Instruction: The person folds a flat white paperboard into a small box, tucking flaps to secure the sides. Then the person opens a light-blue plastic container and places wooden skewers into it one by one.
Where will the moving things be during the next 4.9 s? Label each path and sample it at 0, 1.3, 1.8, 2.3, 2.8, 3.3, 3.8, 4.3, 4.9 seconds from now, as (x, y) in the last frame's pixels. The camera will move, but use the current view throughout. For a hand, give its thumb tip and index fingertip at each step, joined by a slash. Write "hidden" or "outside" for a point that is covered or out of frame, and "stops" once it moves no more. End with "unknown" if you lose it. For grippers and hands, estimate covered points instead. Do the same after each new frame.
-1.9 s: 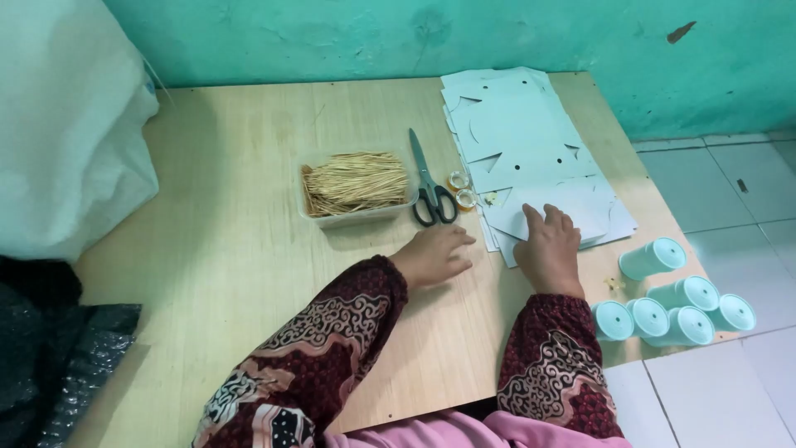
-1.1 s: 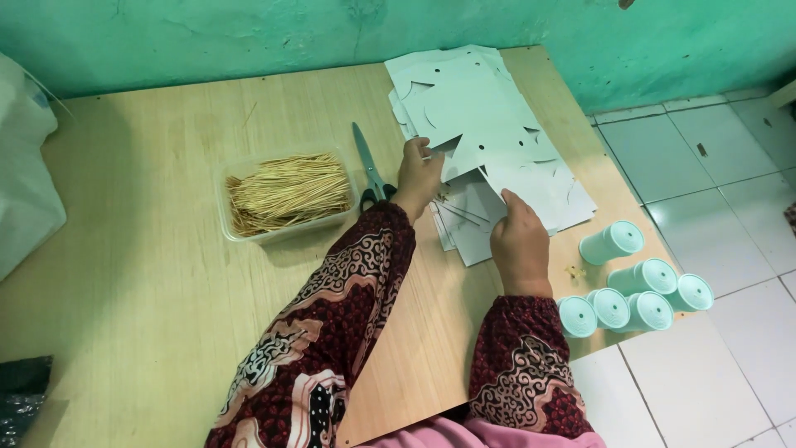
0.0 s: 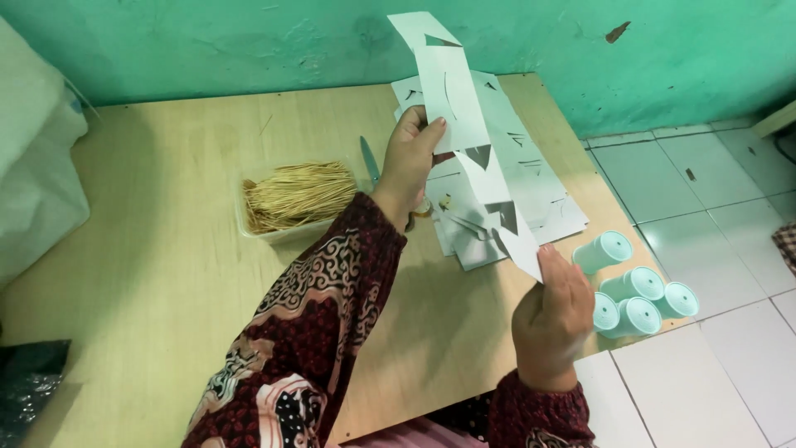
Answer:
white paperboard folding box: (473, 156) (372, 346) (360, 323) (356, 318) (346, 368) (315, 375) (261, 396) (294, 360) (279, 366)
clear plastic tub of wooden skewers: (301, 199) (301, 199) (306, 178) (296, 164) (287, 171) stops
left hand: (441, 119)/(444, 114) (301, 252)/(295, 240) (258, 194)/(261, 211) (281, 197)/(267, 181) (294, 398)/(280, 374) (223, 359)/(216, 323) (162, 399)/(167, 380) outside/(210, 400) (232, 378)/(242, 351)
right hand: (560, 279)/(543, 256) (457, 421)/(458, 398) (447, 409)/(456, 388) (447, 394)/(452, 369) (482, 338)/(449, 332) (375, 262)/(358, 234) outside (416, 341)/(389, 336) outside

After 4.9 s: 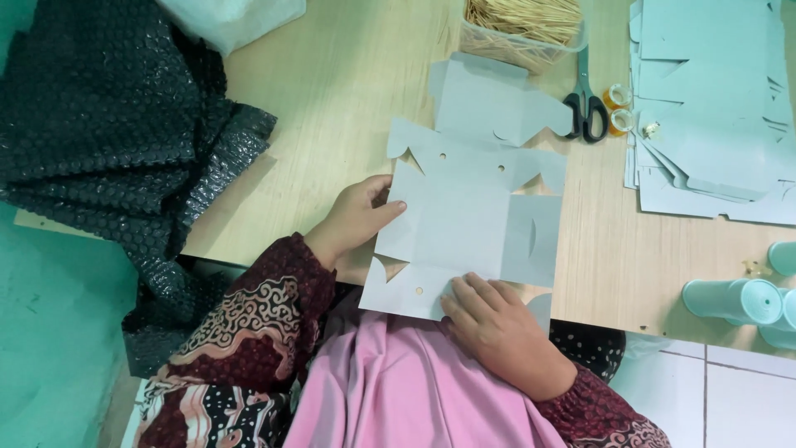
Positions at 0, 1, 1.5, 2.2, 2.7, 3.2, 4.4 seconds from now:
white paperboard folding box: (465, 205) (482, 199) (476, 183) (508, 198) (487, 194) (474, 197) (483, 190)
left hand: (401, 204)/(410, 186) (434, 255)/(448, 229) (419, 268)/(423, 228) (455, 309)/(441, 232) (429, 246)/(438, 213) (427, 209)/(448, 182) (462, 232)/(467, 230)
right hand: (444, 319)/(446, 300) (432, 302)/(431, 276) (465, 215)/(463, 214) (481, 262)/(489, 264) (470, 249)/(475, 229) (432, 296)/(436, 300) (478, 251)/(483, 256)

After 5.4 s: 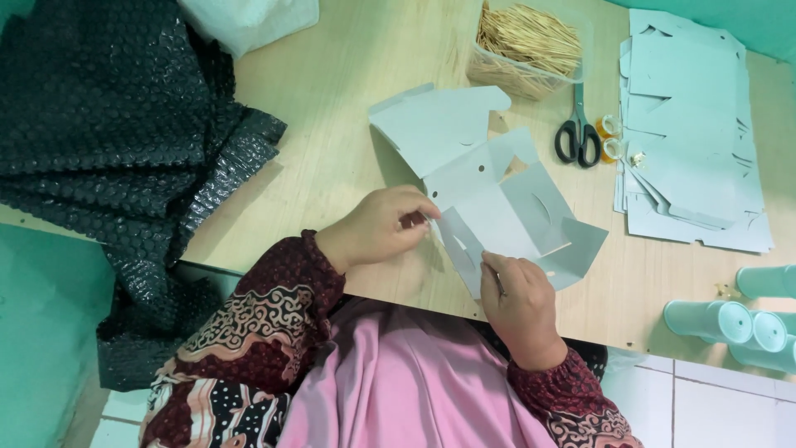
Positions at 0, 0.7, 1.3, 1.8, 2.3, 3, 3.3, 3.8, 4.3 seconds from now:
white paperboard folding box: (488, 205) (497, 208) (498, 211) (498, 212) (506, 209) (513, 213) (509, 219) (499, 196) (484, 198)
left hand: (426, 225)/(440, 215) (472, 235)/(477, 235) (466, 238)/(471, 238) (474, 229)/(475, 226) (471, 224)/(474, 221) (475, 230)/(495, 226) (435, 232)/(452, 231) (458, 210)/(475, 189) (497, 299)/(504, 282)
right hand: (488, 264)/(486, 258) (486, 262)/(484, 261) (477, 267)/(480, 263) (482, 270)/(485, 260) (491, 276)/(498, 264) (493, 277)/(496, 272) (536, 307)/(546, 295) (595, 248)/(598, 229) (569, 251)/(566, 217)

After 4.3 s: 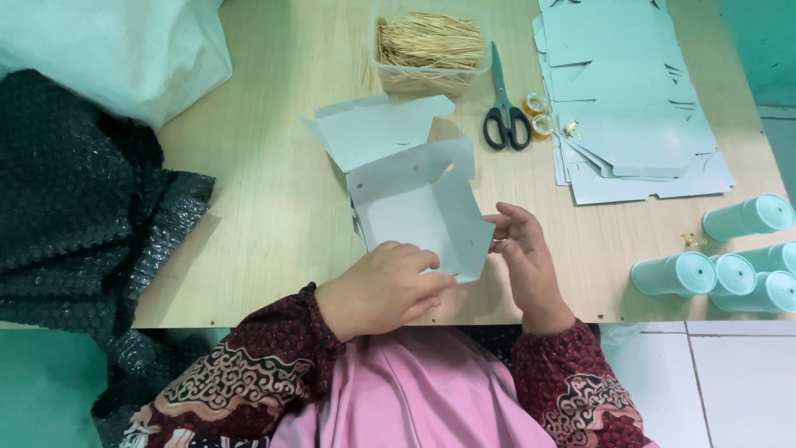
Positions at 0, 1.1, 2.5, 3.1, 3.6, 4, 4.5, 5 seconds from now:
white paperboard folding box: (410, 205) (387, 202) (383, 206) (382, 207) (383, 207) (383, 207) stops
left hand: (438, 302)/(445, 284) (416, 226)/(414, 236) (422, 240)/(443, 228) (416, 210)/(412, 209) (426, 227)/(418, 225) (424, 229)/(420, 228) (423, 235)/(423, 229) (433, 236)/(430, 232)
right hand: (506, 238)/(500, 205) (478, 299)/(465, 291) (452, 272)/(459, 253) (443, 273)/(440, 261) (453, 261)/(449, 254) (447, 272)/(441, 269) (449, 260)/(448, 255) (452, 254)/(451, 258)

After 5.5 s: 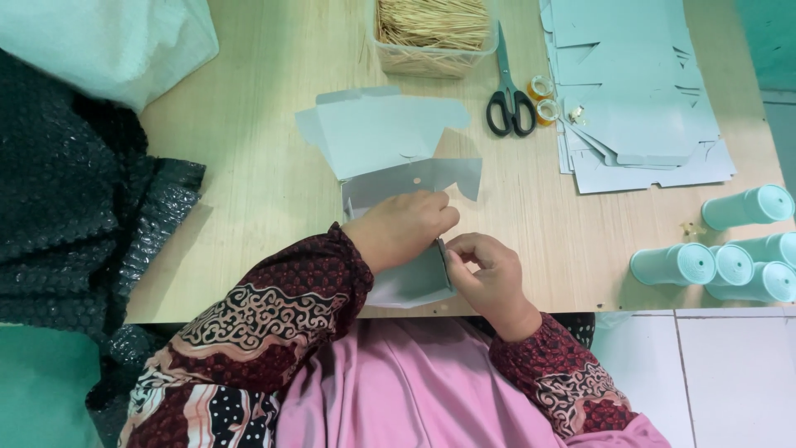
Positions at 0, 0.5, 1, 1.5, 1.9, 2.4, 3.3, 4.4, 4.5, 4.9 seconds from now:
white paperboard folding box: (393, 199) (396, 200) (395, 201) (397, 202) (395, 204) (396, 208) (402, 215) (395, 216) (398, 224) (399, 234)
left hand: (432, 231)/(434, 226) (436, 242)/(436, 233) (439, 243)/(441, 234) (444, 243)/(447, 233) (437, 248)/(442, 235) (437, 241)/(434, 238) (448, 256)/(445, 265) (449, 248)/(447, 249) (426, 250)/(434, 231) (377, 272)/(328, 205)
right hand: (449, 252)/(449, 255) (462, 247)/(462, 256) (461, 245)/(463, 253) (458, 252)/(459, 261) (467, 232)/(465, 242) (475, 209)/(471, 196) (477, 200)/(480, 185) (456, 248)/(458, 226) (456, 246)/(458, 231) (443, 259)/(443, 244)

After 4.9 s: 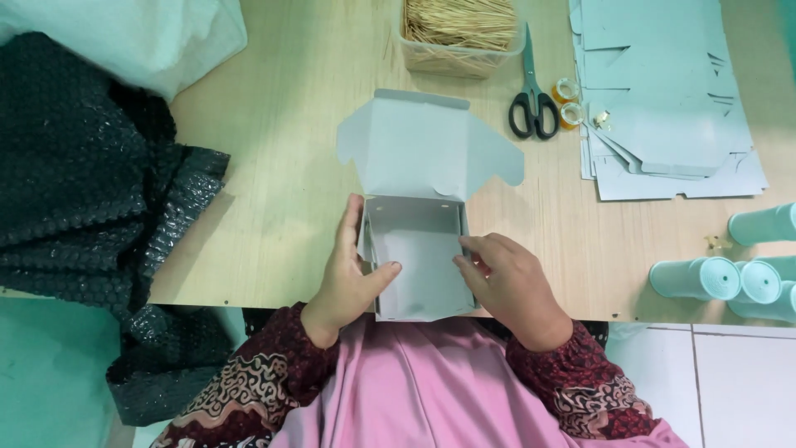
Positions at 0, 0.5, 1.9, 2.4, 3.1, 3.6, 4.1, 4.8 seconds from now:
white paperboard folding box: (418, 230) (407, 234) (420, 231) (407, 229) (332, 205) (276, 115) (239, 55) (229, 41)
left hand: (395, 267)/(350, 198) (380, 266)/(371, 215) (371, 254)/(385, 194) (404, 286)/(369, 205) (361, 303)/(358, 250) (303, 205)/(300, 174) (258, 141)/(256, 120) (272, 166)/(272, 140)
right hand: (460, 258)/(462, 243) (460, 258)/(463, 247) (496, 227)/(497, 198) (481, 239)/(492, 193) (445, 231)/(424, 206) (384, 147)/(373, 119) (336, 90)/(331, 67) (362, 118)/(367, 91)

